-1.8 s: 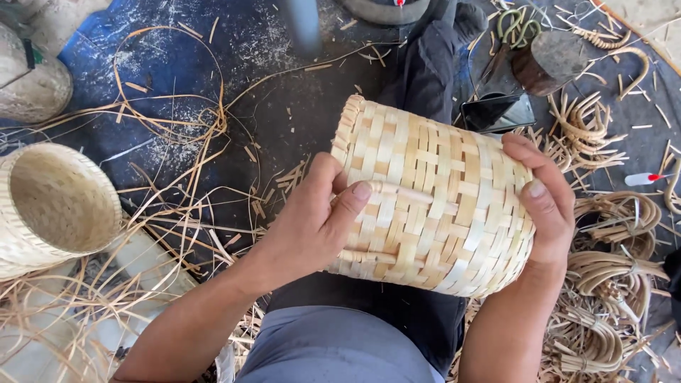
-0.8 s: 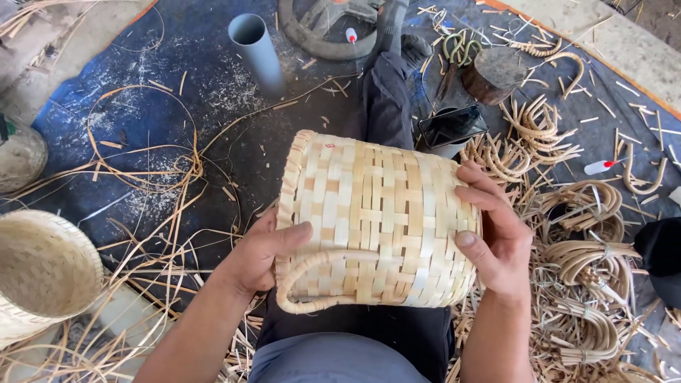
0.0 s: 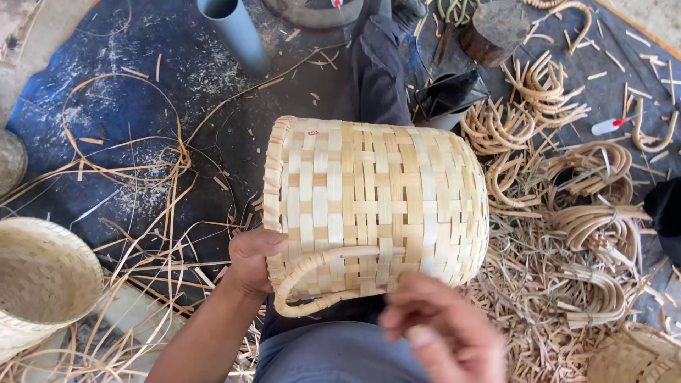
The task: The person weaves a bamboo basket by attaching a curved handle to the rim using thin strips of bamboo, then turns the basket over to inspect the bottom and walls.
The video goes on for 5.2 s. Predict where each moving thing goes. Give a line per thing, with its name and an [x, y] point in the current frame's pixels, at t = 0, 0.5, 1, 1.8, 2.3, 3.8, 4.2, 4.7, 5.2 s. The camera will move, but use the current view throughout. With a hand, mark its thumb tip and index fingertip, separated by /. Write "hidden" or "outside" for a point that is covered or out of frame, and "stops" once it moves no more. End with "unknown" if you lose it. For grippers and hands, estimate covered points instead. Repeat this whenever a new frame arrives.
woven bamboo basket with one handle and a small red sticker: [378, 209] [378, 208] [375, 210] [368, 215] stops
left hand: [275, 236]/[332, 210] [279, 241]/[327, 224] [280, 242]/[333, 231] [265, 248]/[313, 210] [265, 265]/[321, 218] [233, 225]/[310, 178] [241, 229]/[326, 179] [247, 239]/[329, 194] [249, 241]/[331, 197]
right hand: [415, 325]/[406, 280] [382, 328]/[393, 264] [396, 317]/[391, 262] [435, 285]/[452, 250] [411, 257]/[443, 214] [404, 269]/[444, 201] [407, 269]/[444, 200] [396, 325]/[414, 262] [394, 324]/[414, 262]

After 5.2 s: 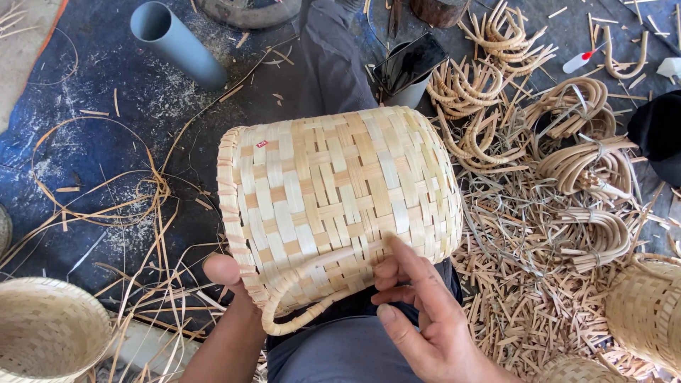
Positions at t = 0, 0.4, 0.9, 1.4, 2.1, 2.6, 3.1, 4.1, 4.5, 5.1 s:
woven bamboo basket with one handle and a small red sticker: [339, 204] [333, 207] [347, 198] [348, 195] [352, 187] [355, 192] [353, 196] [354, 201] [359, 199] [355, 191]
left hand: [216, 260]/[299, 192] [219, 256]/[302, 189] [210, 234]/[288, 171] [246, 216]/[300, 185] [265, 206]/[303, 183] [279, 229]/[309, 210] [271, 238]/[309, 210] [281, 251]/[304, 225] [284, 244]/[307, 221] [262, 219]/[291, 197]
right hand: [385, 309]/[394, 242] [404, 308]/[392, 244] [465, 253]/[472, 222] [419, 241]/[476, 178] [355, 251]/[403, 189] [358, 234]/[362, 162] [352, 240]/[353, 172] [351, 230]/[358, 186] [356, 223]/[365, 180] [363, 317]/[350, 254]

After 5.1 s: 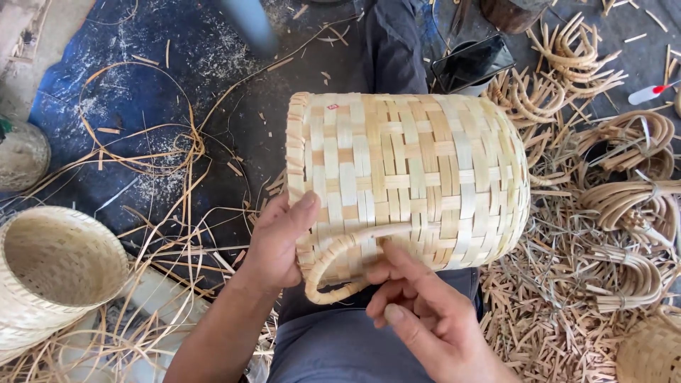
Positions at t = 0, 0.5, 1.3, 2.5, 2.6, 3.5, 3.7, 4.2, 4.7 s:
woven bamboo basket with one handle and a small red sticker: [405, 185] [404, 186] [404, 190] [402, 191] [402, 190] [399, 180] [399, 182] [395, 184] [392, 183]
left hand: [309, 198]/[338, 182] [308, 205]/[336, 185] [317, 184]/[374, 162] [327, 153]/[391, 142] [324, 152]/[389, 141] [303, 161]/[370, 150] [296, 169]/[361, 157] [301, 208]/[338, 178] [314, 218]/[346, 188]
right hand: [393, 313]/[390, 248] [398, 305]/[387, 248] [444, 214]/[492, 156] [439, 212]/[489, 152] [438, 209]/[487, 152] [432, 189]/[485, 126] [431, 192]/[484, 130] [423, 222]/[481, 142] [428, 227]/[480, 141]

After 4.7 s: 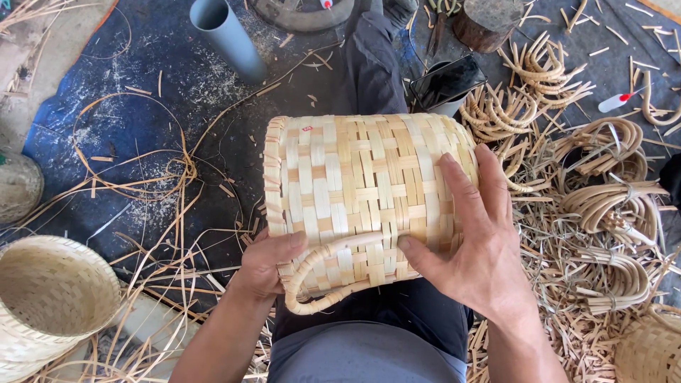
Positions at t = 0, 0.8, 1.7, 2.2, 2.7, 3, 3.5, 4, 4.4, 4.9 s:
woven bamboo basket with one handle and a small red sticker: [372, 202] [372, 203] [370, 203] [310, 207] [275, 208] [269, 218] [283, 215] [296, 208] [335, 210] [309, 181]
U-shaped wrapped bamboo handle: [524, 170] [524, 170] [524, 170] [524, 170] [524, 170] [524, 170] [524, 170] [549, 184] [551, 193] [523, 184]
right hand: [408, 242]/[450, 160] [403, 246]/[449, 164] [407, 247]/[446, 166] [517, 251]/[515, 253] [435, 276]/[443, 271] [431, 257]/[440, 252] [425, 224]/[421, 205] [511, 219]/[515, 225] [524, 222]/[525, 224] [534, 212]/[525, 213]

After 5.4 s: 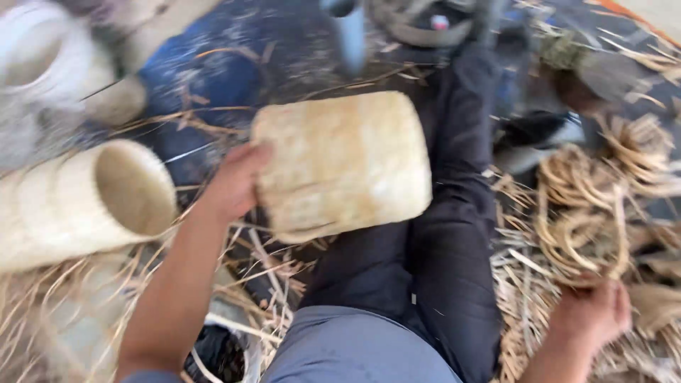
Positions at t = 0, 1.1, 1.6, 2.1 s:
woven bamboo basket with one handle and a small red sticker: [343, 165] [402, 151] [405, 142] [427, 134]
U-shaped wrapped bamboo handle: [594, 253] [518, 216] [514, 207] [568, 227]
left hand: [268, 148]/[281, 145] [496, 96]/[493, 115] [498, 158]/[490, 138] [480, 192]/[487, 164]
right hand: [605, 277]/[605, 272] [514, 230]/[521, 204] [496, 227]/[506, 199] [548, 248]/[565, 222]

